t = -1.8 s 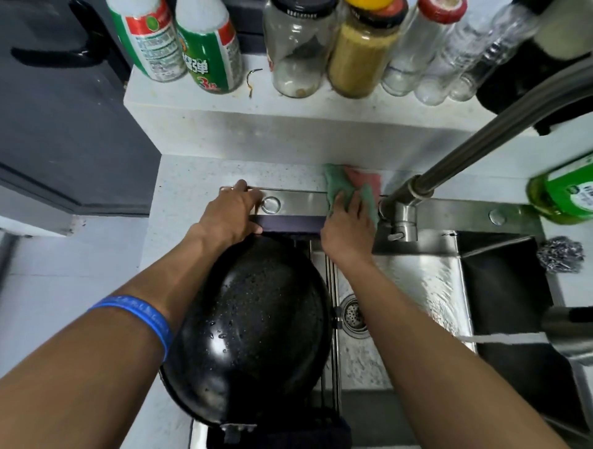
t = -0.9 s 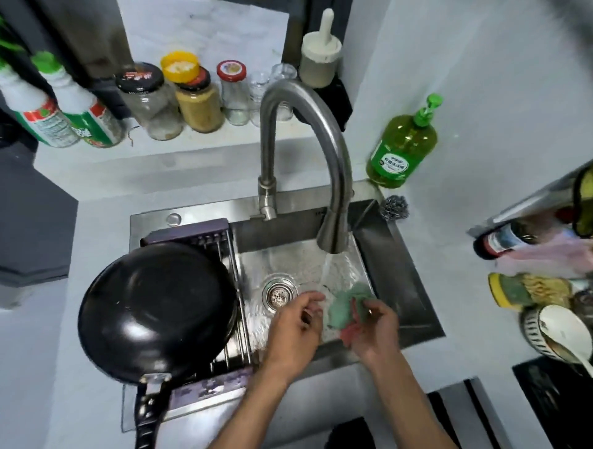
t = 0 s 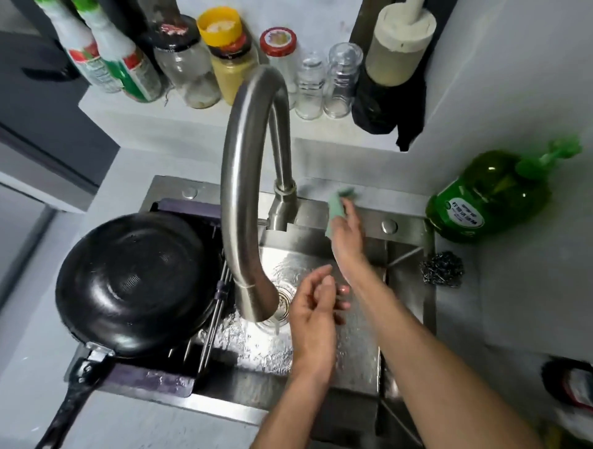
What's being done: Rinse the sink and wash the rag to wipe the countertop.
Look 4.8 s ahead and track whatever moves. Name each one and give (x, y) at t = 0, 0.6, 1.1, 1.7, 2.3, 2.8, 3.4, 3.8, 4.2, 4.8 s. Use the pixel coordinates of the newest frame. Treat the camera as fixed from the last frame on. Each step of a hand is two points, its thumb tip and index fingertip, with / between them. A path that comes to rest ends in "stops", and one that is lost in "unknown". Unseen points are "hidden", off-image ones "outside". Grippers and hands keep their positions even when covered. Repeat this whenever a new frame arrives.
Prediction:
green and pink rag: (337, 207) (374, 203) (383, 214) (415, 215) (422, 241) (421, 224) (459, 277) (463, 295) (449, 314) (408, 386)
steel wool scrubber: (442, 268) (442, 268) (406, 263) (361, 237) (421, 202) (421, 202) (421, 202) (400, 198) (447, 241) (447, 255)
green dish soap pump bottle: (491, 196) (491, 196) (491, 196) (491, 196) (491, 196) (497, 171) (484, 192) (483, 197) stops
left hand: (326, 274)/(333, 268) (338, 285)/(340, 273) (406, 266)/(402, 259) (360, 243)/(350, 232) (476, 195)/(471, 165) (540, 150)/(545, 123) (532, 175)/(508, 145) (413, 210)/(406, 189) (438, 261)/(451, 243) (321, 359)/(328, 342)
right hand: (339, 218)/(334, 201) (365, 216)/(364, 204) (398, 275)/(401, 251) (395, 229)/(404, 206) (411, 243)/(401, 221) (414, 236)/(402, 218) (440, 286)/(455, 261) (445, 307)/(454, 277) (436, 333)/(429, 307) (403, 395)/(387, 382)

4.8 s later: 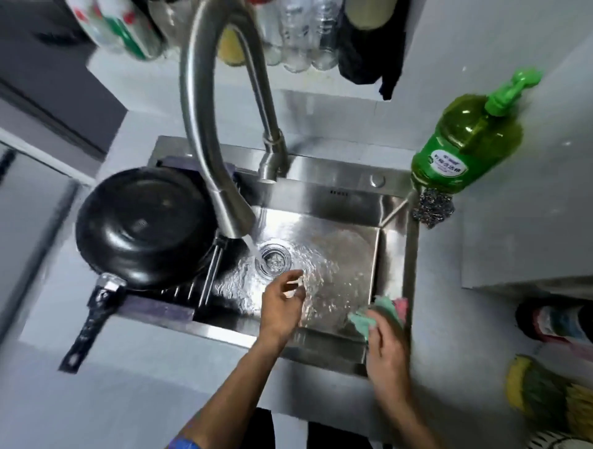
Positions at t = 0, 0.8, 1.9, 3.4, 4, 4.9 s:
green and pink rag: (378, 316) (234, 246) hidden hidden (293, 263) (401, 288)
left hand: (301, 293)/(307, 275) (244, 258)/(261, 247) (254, 232)/(267, 238) (257, 241)/(263, 238) (302, 285)/(305, 250) (372, 245)/(387, 247)
right hand: (374, 324)/(362, 315) (252, 257)/(255, 244) (248, 225)/(236, 235) (277, 269)/(281, 245) (328, 243)/(302, 245) (391, 289)/(402, 289)

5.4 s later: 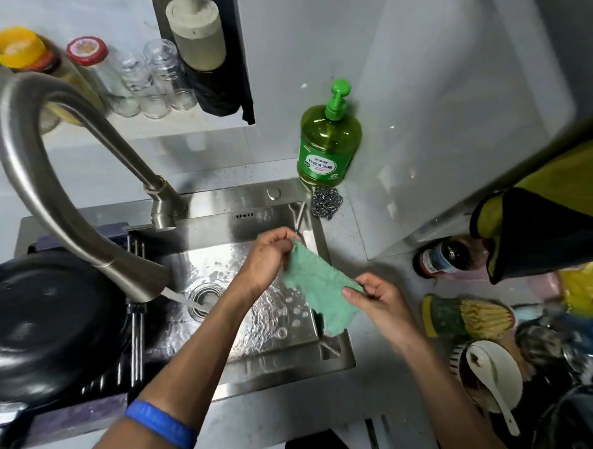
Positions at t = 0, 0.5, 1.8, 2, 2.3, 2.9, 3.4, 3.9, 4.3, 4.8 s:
green and pink rag: (322, 286) (336, 259) (281, 265) stops
steel pull-out faucet spray head: (136, 275) (136, 275) (197, 236) (232, 224) (267, 240) (213, 309) (160, 285) (201, 273) (175, 277) (131, 271)
steel gooseneck faucet spout: (28, 93) (28, 93) (106, 82) (125, 75) (126, 72) (108, 83) (108, 83) (108, 83) (108, 83) (75, 81)
left hand: (291, 245)/(304, 246) (302, 282)/(309, 273) (143, 418)/(139, 392) (142, 410)/(134, 386) (141, 411)/(135, 392) (140, 411)/(136, 395) (139, 410)/(138, 404) (141, 413)/(135, 404) (138, 410)/(135, 399) (139, 410)/(137, 399)
right hand: (341, 294)/(346, 296) (348, 284)/(333, 262) (185, 229)/(191, 238) (221, 215)/(234, 230) (248, 239)/(264, 244) (195, 308)/(206, 315) (155, 291)/(156, 275) (184, 283)/(191, 272) (160, 276)/(174, 275) (108, 277)/(129, 274)

